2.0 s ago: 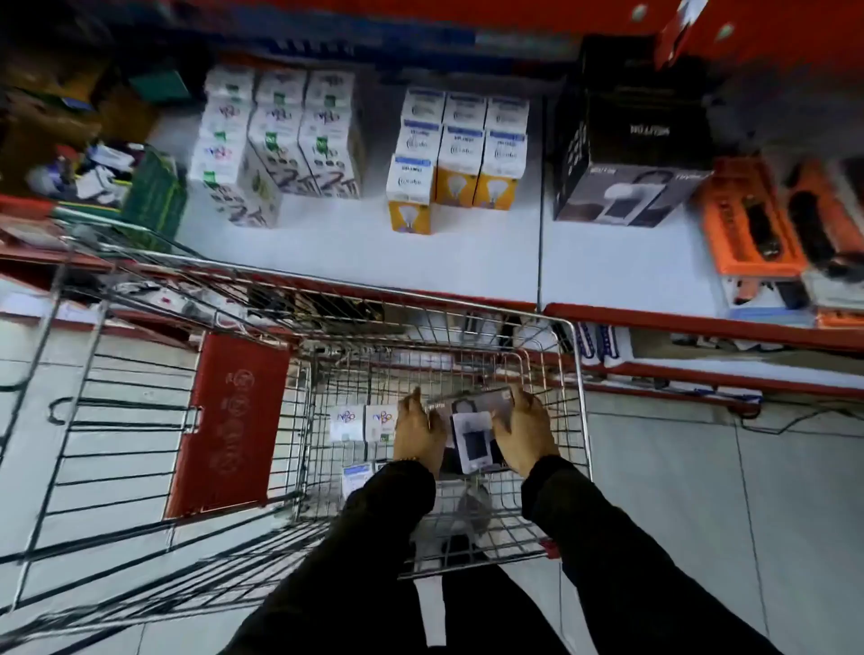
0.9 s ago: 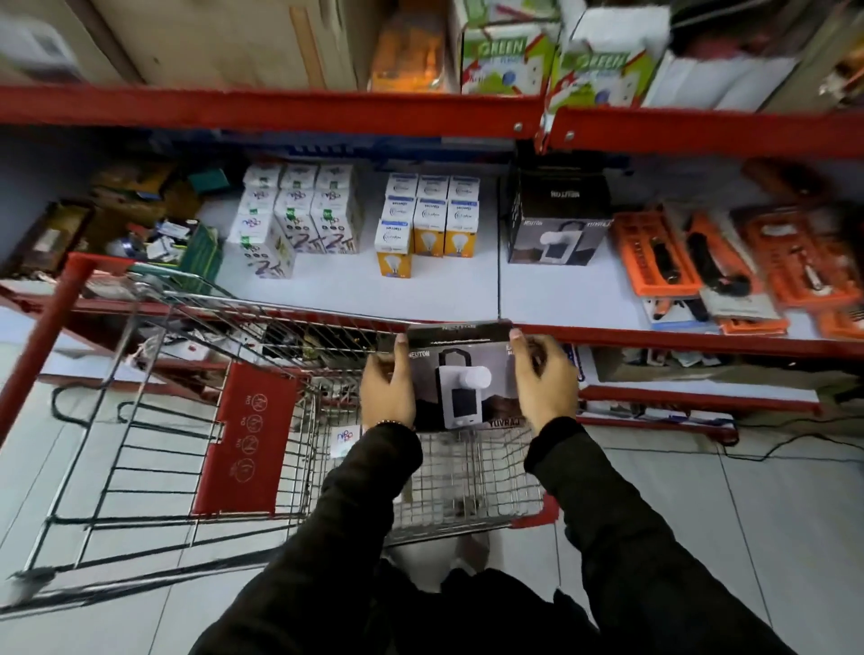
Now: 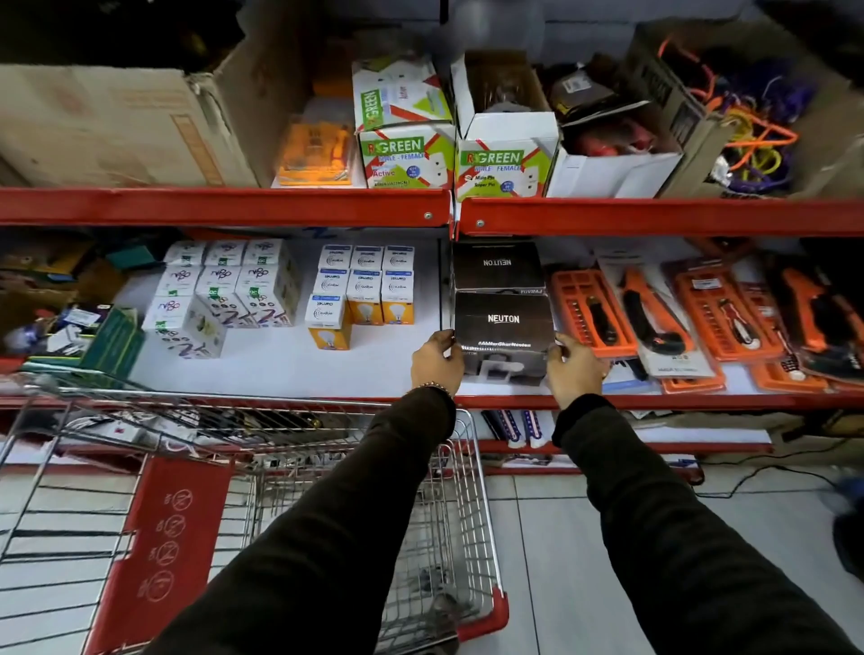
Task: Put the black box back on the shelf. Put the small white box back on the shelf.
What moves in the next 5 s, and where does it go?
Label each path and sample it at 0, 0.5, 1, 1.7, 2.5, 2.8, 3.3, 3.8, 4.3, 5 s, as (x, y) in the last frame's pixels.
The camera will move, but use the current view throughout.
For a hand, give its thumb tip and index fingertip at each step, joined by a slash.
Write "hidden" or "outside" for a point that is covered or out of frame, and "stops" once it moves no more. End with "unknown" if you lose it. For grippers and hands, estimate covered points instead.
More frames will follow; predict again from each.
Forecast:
small white Nippo box: (277, 532) (277, 532) (284, 531) (292, 530) (231, 483) (188, 422) (209, 333) (224, 329) stops
small white Nippo box: (310, 526) (310, 526) (310, 526) (310, 527) (265, 485) (226, 423) (242, 333) (253, 328) (261, 329) (261, 329)
left hand: (455, 347)/(452, 336) (436, 349)/(430, 335) (313, 470)/(318, 446) (279, 540)/(291, 508) (221, 503)/(228, 452) (178, 444)/(187, 388) (184, 344)/(200, 308) (193, 336)/(214, 303) (207, 373)/(214, 336) (277, 597)/(288, 546)
right hand: (557, 348)/(558, 336) (530, 355)/(529, 332) (363, 470)/(363, 442) (326, 538)/(320, 508) (260, 520)/(268, 461) (214, 452)/(229, 389) (239, 352)/(238, 305) (256, 344)/(248, 315) (252, 368)/(254, 338) (313, 578)/(312, 534)

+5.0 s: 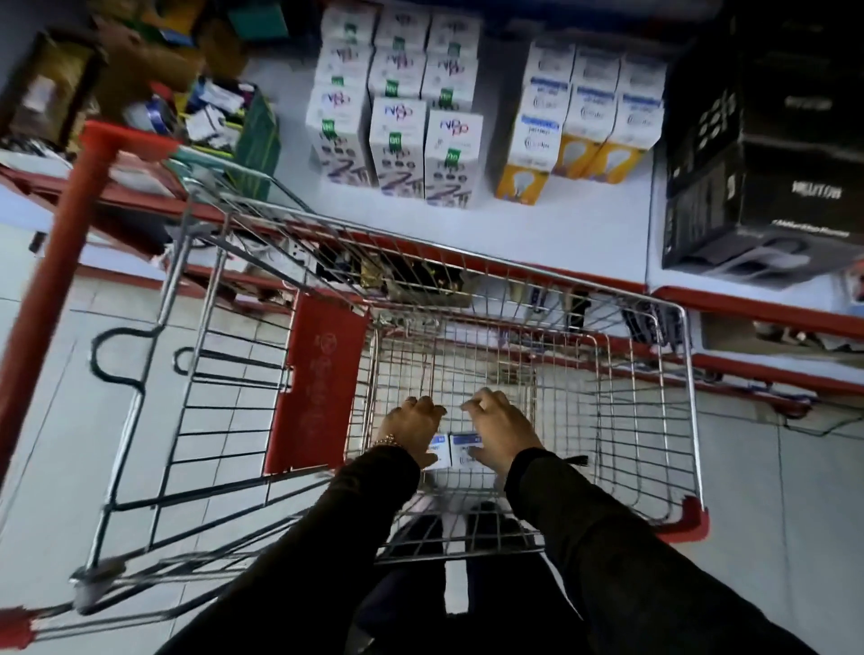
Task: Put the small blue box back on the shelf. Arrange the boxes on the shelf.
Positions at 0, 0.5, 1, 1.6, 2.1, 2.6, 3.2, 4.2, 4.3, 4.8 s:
small blue, white and yellow bulb box: (436, 451) (442, 449) (470, 396) (579, 269) (607, 167) (597, 161) (578, 165) stops
small blue, white and yellow bulb box: (466, 451) (463, 448) (511, 397) (648, 273) (653, 178) (640, 175) (631, 170) stops
left hand: (433, 456)/(437, 410) (441, 469)/(435, 427) (471, 418)/(465, 376) (604, 304)/(579, 240) (600, 178)/(605, 137) (613, 175)/(607, 143) (598, 149)/(581, 190) (517, 174)/(519, 211) (463, 178)/(469, 212) (407, 127)/(405, 167)
right hand: (472, 447)/(466, 404) (473, 462)/(467, 431) (509, 423)/(510, 375) (630, 312)/(651, 235) (642, 204)/(665, 142) (641, 179)/(656, 145) (641, 179)/(626, 189) (597, 202)/(591, 222) (563, 198)/(560, 215) (455, 144)/(462, 163)

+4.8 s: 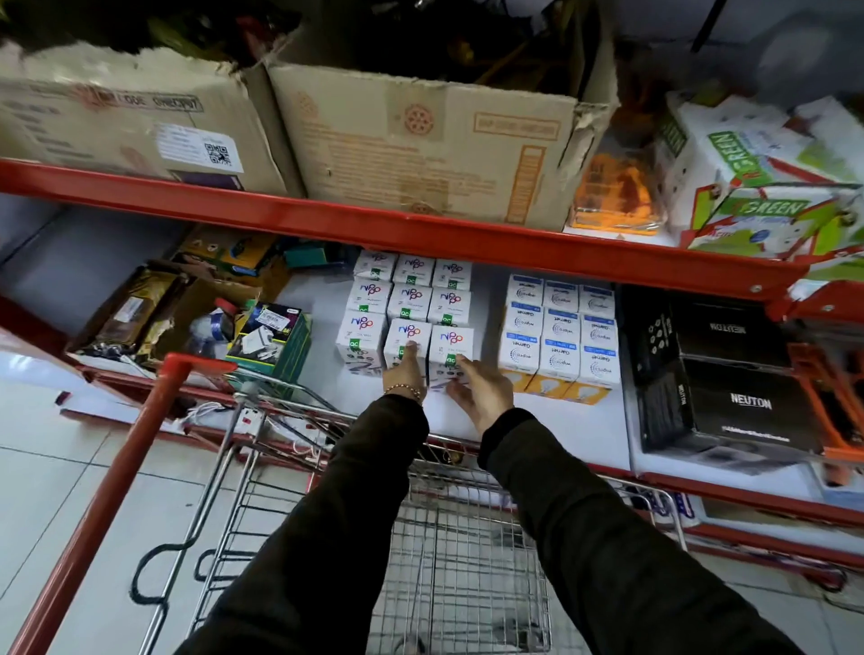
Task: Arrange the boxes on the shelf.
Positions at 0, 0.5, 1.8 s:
small white Nippo box: (406, 344) (401, 340) (425, 355)
small white Nippo box: (450, 354) (443, 348) (467, 361)
left hand: (416, 343)/(413, 365) (406, 340)/(405, 360) (717, 430)/(685, 409)
right hand: (454, 359)/(461, 365) (446, 355)/(453, 361) (799, 451)/(805, 449)

